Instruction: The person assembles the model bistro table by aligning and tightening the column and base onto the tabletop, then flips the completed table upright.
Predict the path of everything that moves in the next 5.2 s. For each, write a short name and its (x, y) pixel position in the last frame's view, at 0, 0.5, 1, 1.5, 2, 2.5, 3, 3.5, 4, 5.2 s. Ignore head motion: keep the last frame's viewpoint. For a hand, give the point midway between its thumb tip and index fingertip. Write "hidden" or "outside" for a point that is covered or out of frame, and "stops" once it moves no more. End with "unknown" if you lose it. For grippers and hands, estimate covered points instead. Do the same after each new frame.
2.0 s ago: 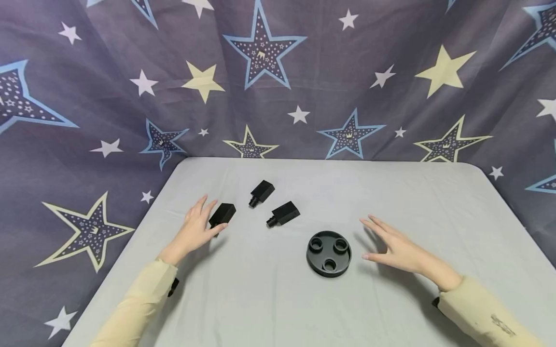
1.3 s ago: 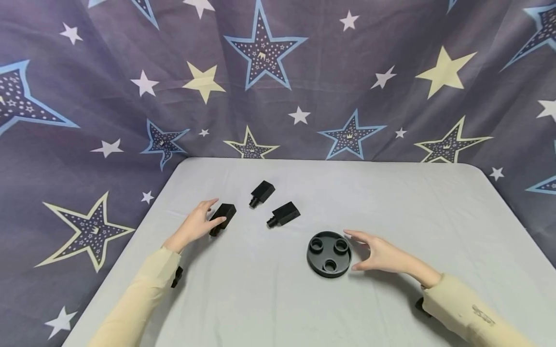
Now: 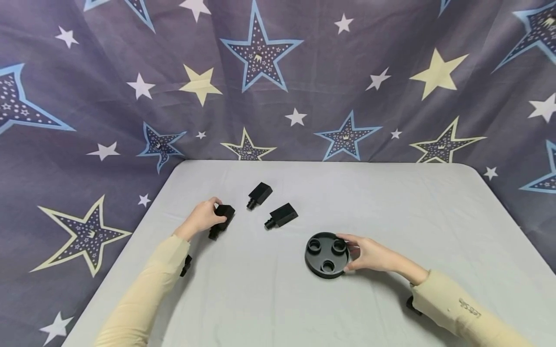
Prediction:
black square leg with threaded end: (222, 220) (238, 211) (268, 213) (289, 217) (308, 225) (314, 236) (312, 238) (313, 241) (311, 238) (315, 235)
left hand: (219, 210) (231, 201) (259, 205) (282, 209) (301, 219) (307, 230) (306, 236) (313, 238) (305, 230) (309, 223)

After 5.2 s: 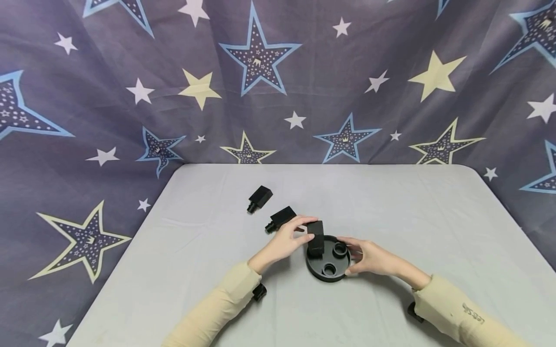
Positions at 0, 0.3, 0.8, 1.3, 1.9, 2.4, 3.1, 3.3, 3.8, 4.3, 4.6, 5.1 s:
left hand: (310, 226) (313, 226) (322, 235) (326, 244) (317, 243) (308, 239) (315, 244) (311, 241) (305, 233) (304, 229) stops

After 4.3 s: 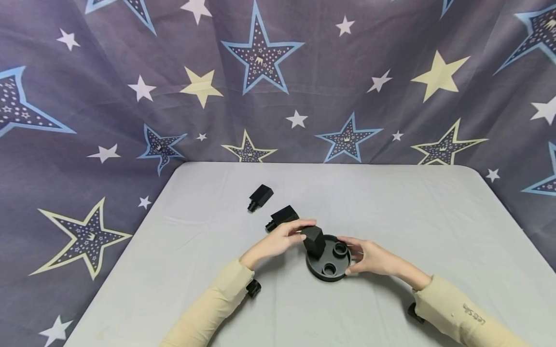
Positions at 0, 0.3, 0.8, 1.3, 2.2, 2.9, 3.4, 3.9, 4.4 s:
black square leg with threaded end: (314, 241) (313, 241) (313, 240) (313, 239) (313, 237) (312, 234) (312, 234) (312, 233) (311, 229)
left hand: (305, 229) (305, 228) (304, 228) (293, 226) (279, 209) (286, 211) (286, 211) (281, 207) (276, 209)
right hand: (335, 254) (335, 253) (335, 253) (332, 252) (330, 253) (327, 252) (327, 252) (327, 252) (324, 249)

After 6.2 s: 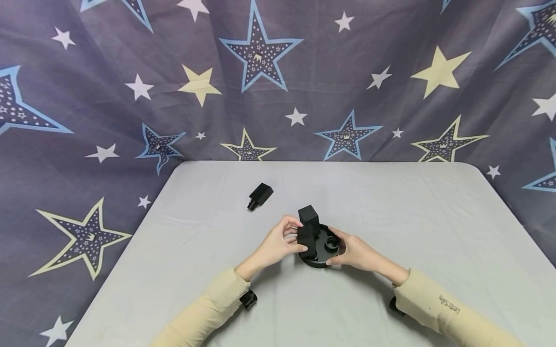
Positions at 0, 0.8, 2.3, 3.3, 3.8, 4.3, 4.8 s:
left hand: (299, 236) (306, 247) (308, 250) (299, 238) (308, 240) (316, 237) (317, 237)

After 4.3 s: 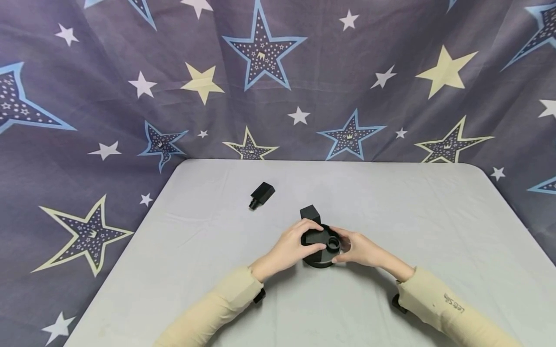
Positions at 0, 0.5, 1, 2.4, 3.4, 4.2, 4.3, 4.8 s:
black square leg with threaded end: (311, 215) (311, 215) (311, 215) (311, 221) (313, 219) (325, 223) stops
black square leg with threaded end: (314, 243) (314, 244) (317, 245) (312, 250) (305, 246) (299, 238) stops
left hand: (318, 237) (319, 237) (317, 241) (307, 247) (303, 243) (292, 229) stops
right hand: (325, 242) (325, 242) (325, 242) (325, 242) (325, 241) (327, 239) (327, 238) (326, 221)

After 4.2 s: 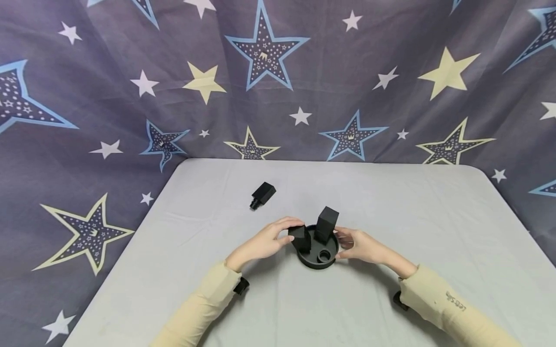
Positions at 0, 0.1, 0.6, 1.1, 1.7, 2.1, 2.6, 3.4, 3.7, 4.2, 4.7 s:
black square leg with threaded end: (326, 224) (327, 224) (329, 226) (330, 229) (332, 234) stops
black square leg with threaded end: (300, 238) (300, 237) (299, 236) (299, 231) (303, 225) stops
black square leg with threaded end: (263, 195) (263, 195) (263, 195) (263, 195) (263, 195) (265, 194) (266, 192) (268, 198) (268, 200) (271, 206) (284, 219)
left hand: (293, 229) (293, 228) (293, 226) (277, 208) (260, 186) (261, 184) (262, 186) (262, 189) (262, 192) (263, 201) (274, 218)
right hand: (328, 240) (328, 239) (327, 221) (326, 221) (330, 228) stops

